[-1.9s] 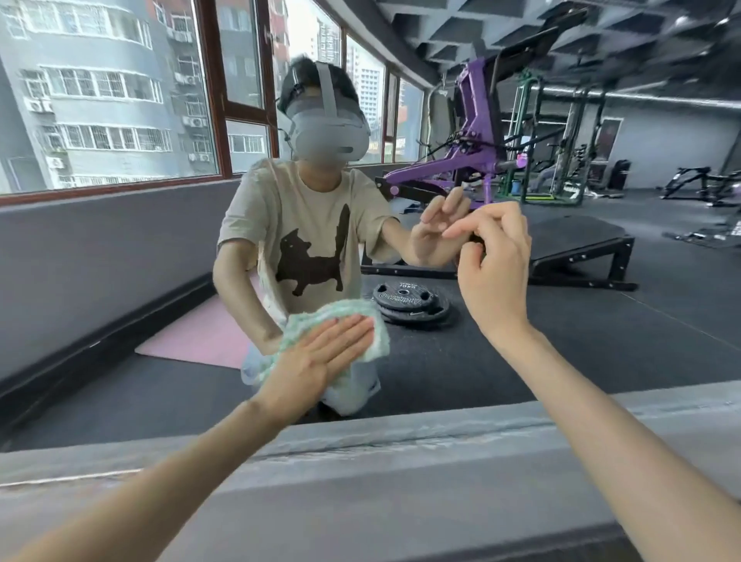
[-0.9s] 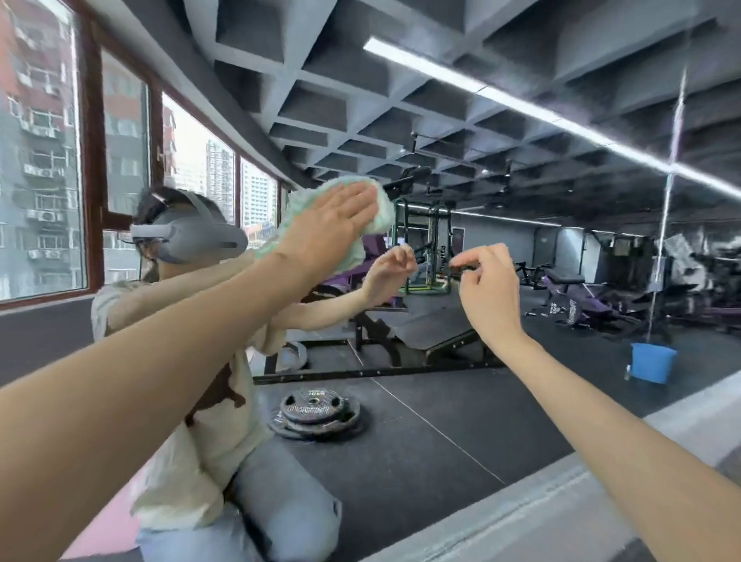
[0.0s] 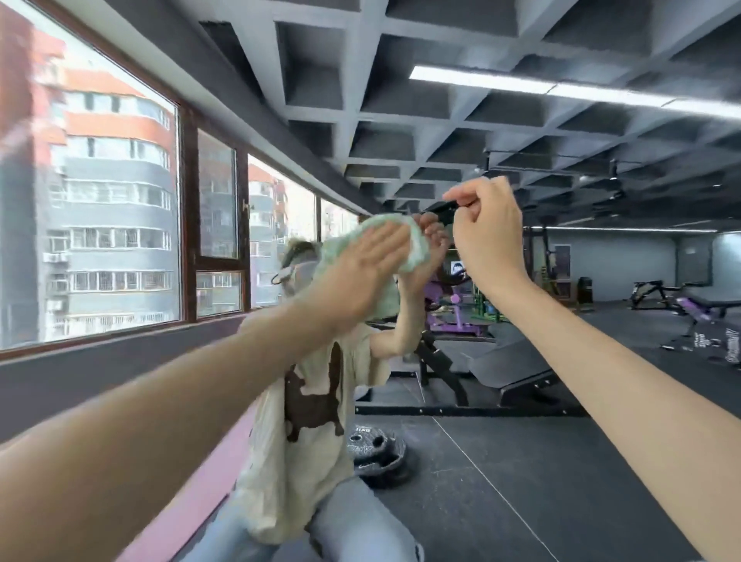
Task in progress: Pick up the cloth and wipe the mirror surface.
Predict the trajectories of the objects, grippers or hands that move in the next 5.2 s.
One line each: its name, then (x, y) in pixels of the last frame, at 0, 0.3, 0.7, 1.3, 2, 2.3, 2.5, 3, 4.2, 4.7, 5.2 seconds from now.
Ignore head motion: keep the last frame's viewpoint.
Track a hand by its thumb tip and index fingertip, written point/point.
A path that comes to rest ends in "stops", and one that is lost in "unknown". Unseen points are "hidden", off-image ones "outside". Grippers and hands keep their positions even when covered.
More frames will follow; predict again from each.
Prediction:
light green cleaning cloth: (373, 257) (394, 320) (375, 150) (415, 245) (272, 162) (216, 20) (209, 105) (207, 127) (147, 131) (109, 85) (107, 37)
left hand: (378, 268)/(411, 224) (398, 329)/(446, 316) (384, 144)/(404, 99) (426, 257)/(469, 226) (271, 186)/(274, 156) (187, 7)/(200, 5) (201, 124)/(205, 114) (207, 155)/(211, 153) (125, 160)/(127, 151) (91, 90)/(94, 104) (52, 12)/(73, 28)
right hand: (471, 209)/(445, 195) (488, 182)/(463, 174) (489, 156)/(460, 156) (486, 193)/(462, 195) (298, 181)/(292, 147) (253, 23)/outside (252, 135)/(237, 98) (259, 163)/(246, 121) (197, 149)/(160, 97) (152, 83)/(128, 41) (114, 3)/(109, 5)

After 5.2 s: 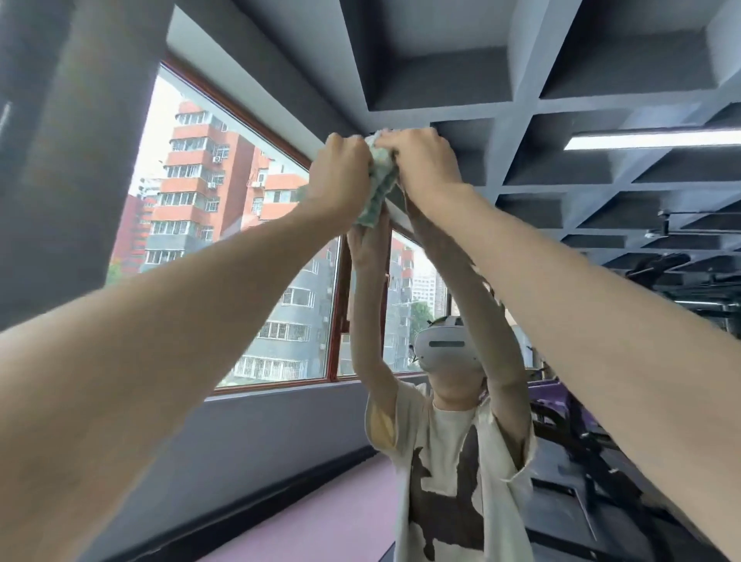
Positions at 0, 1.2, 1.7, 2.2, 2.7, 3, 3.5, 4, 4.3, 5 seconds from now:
light green cleaning cloth: (376, 174) (480, 373) (437, 339) (556, 242) (506, 262) (498, 351) (501, 390) outside (516, 492) outside
left hand: (347, 163)/(354, 171) (477, 378)/(471, 347) (419, 395)/(457, 397) (410, 390)/(459, 402) (416, 425)/(475, 436) (422, 453)/(476, 463) (424, 490)/(482, 510) outside outside outside
right hand: (389, 148)/(380, 149) (491, 380)/(493, 329) (455, 341)/(439, 309) (544, 249)/(548, 213) (473, 277)/(486, 224) (464, 357)/(455, 321) (466, 401)/(453, 355) outside (499, 505)/(476, 453) outside

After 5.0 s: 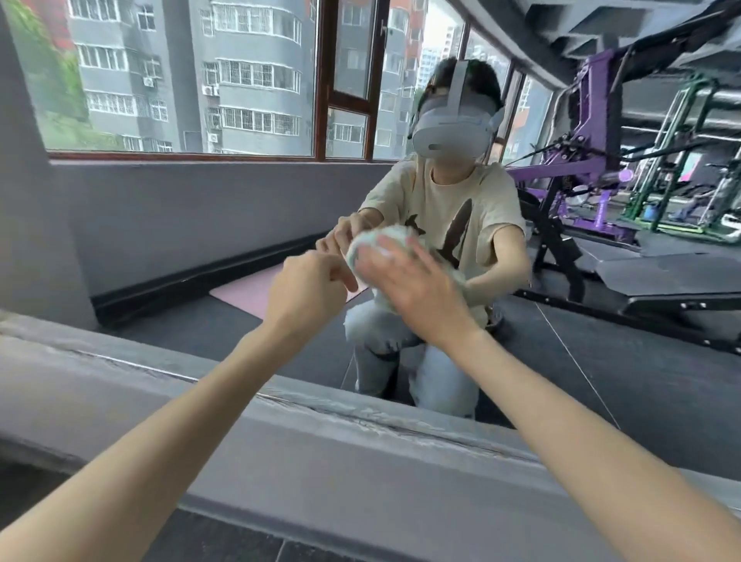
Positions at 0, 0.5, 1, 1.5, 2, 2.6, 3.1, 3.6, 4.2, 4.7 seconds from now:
light green cleaning cloth: (394, 264) (413, 376) (514, 384) (611, 169) (647, 121) outside outside outside outside outside
left hand: (320, 281)/(358, 285) (319, 321)/(358, 328) (445, 268)/(482, 284) (566, 242)/(612, 247) (639, 147)/(672, 150) (661, 25)/(662, 15) outside outside outside outside
right hand: (400, 269)/(365, 253) (411, 394)/(377, 384) (527, 393)/(476, 377) (601, 185)/(592, 137) (619, 160)/(632, 92) outside outside outside outside outside

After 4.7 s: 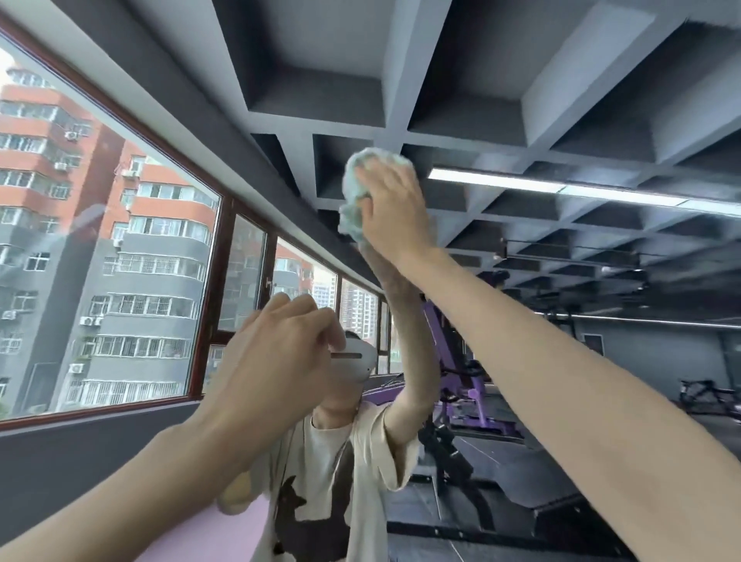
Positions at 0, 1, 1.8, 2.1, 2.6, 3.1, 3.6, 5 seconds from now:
light green cleaning cloth: (375, 195) (505, 219) (464, 408) (502, 376) (500, 475) outside outside outside
left hand: (314, 340)/(339, 350) (395, 362)/(414, 365) (413, 424)/(433, 436) (398, 445)/(423, 456) (463, 497)/(497, 505) (439, 547)/(474, 554) outside outside
right hand: (363, 193)/(359, 165) (516, 230)/(500, 192) (469, 431)/(439, 388) (489, 389)/(492, 340) (481, 487)/(479, 429) outside outside outside

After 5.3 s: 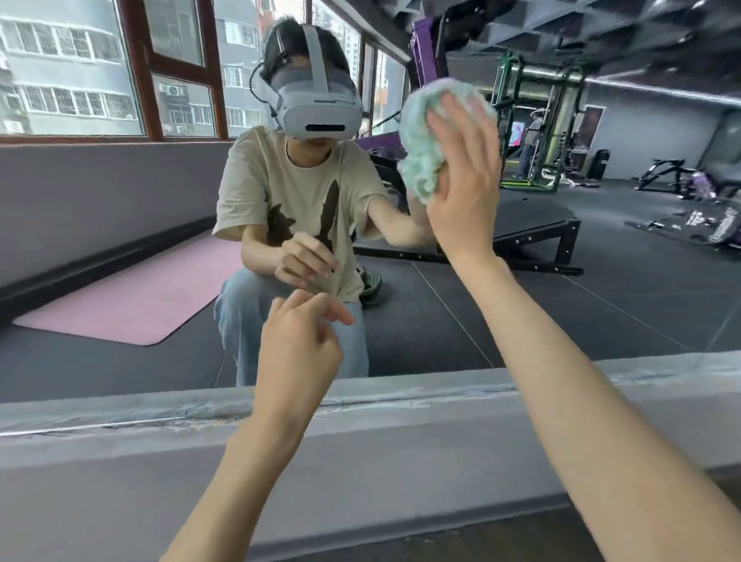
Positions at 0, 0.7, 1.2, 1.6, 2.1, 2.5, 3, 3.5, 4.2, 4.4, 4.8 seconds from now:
light green cleaning cloth: (443, 137) (490, 306) (561, 8) outside hidden hidden hidden hidden hidden hidden hidden
left hand: (307, 328)/(347, 321) (326, 329)/(359, 322) outside/(523, 14) outside unknown
right hand: (415, 153)/(429, 108) (481, 315)/(508, 285) (547, 49)/outside outside unknown

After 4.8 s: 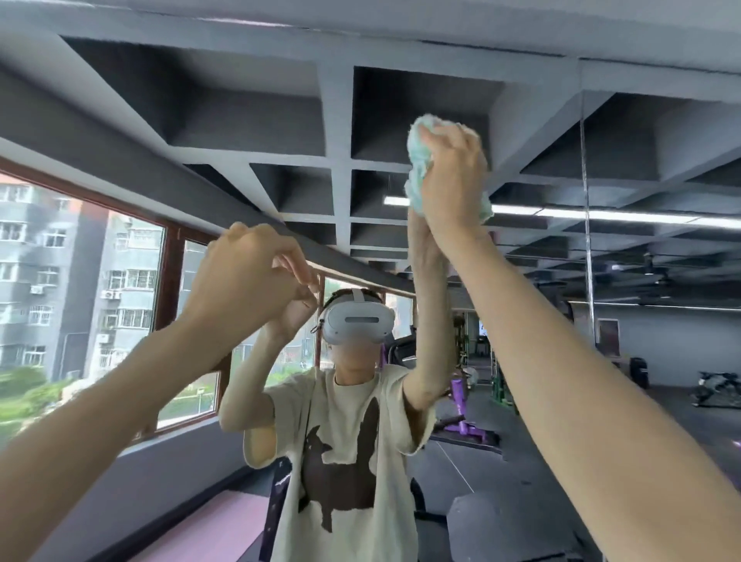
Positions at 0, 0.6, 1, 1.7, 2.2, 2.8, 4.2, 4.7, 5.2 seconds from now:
light green cleaning cloth: (440, 166) (434, 252) (442, 226) (421, 341) (376, 435) (310, 399) (270, 510) (180, 520) (173, 487)
left hand: (288, 281)/(310, 282) (263, 290)/(310, 296) (288, 285)/(333, 293) (306, 342)/(346, 341) (263, 356)/(315, 350) (148, 420)/(224, 387) (260, 557)/(301, 523) outside/(211, 520) (235, 478)/(223, 420)
right hand: (424, 168)/(424, 133) (410, 249)/(397, 211) (416, 207)/(412, 174) (396, 351)/(391, 306) (367, 441)/(338, 403) (312, 417)/(274, 392) (312, 547)/(310, 516) (238, 528)/(233, 487) (306, 543)/(272, 532)

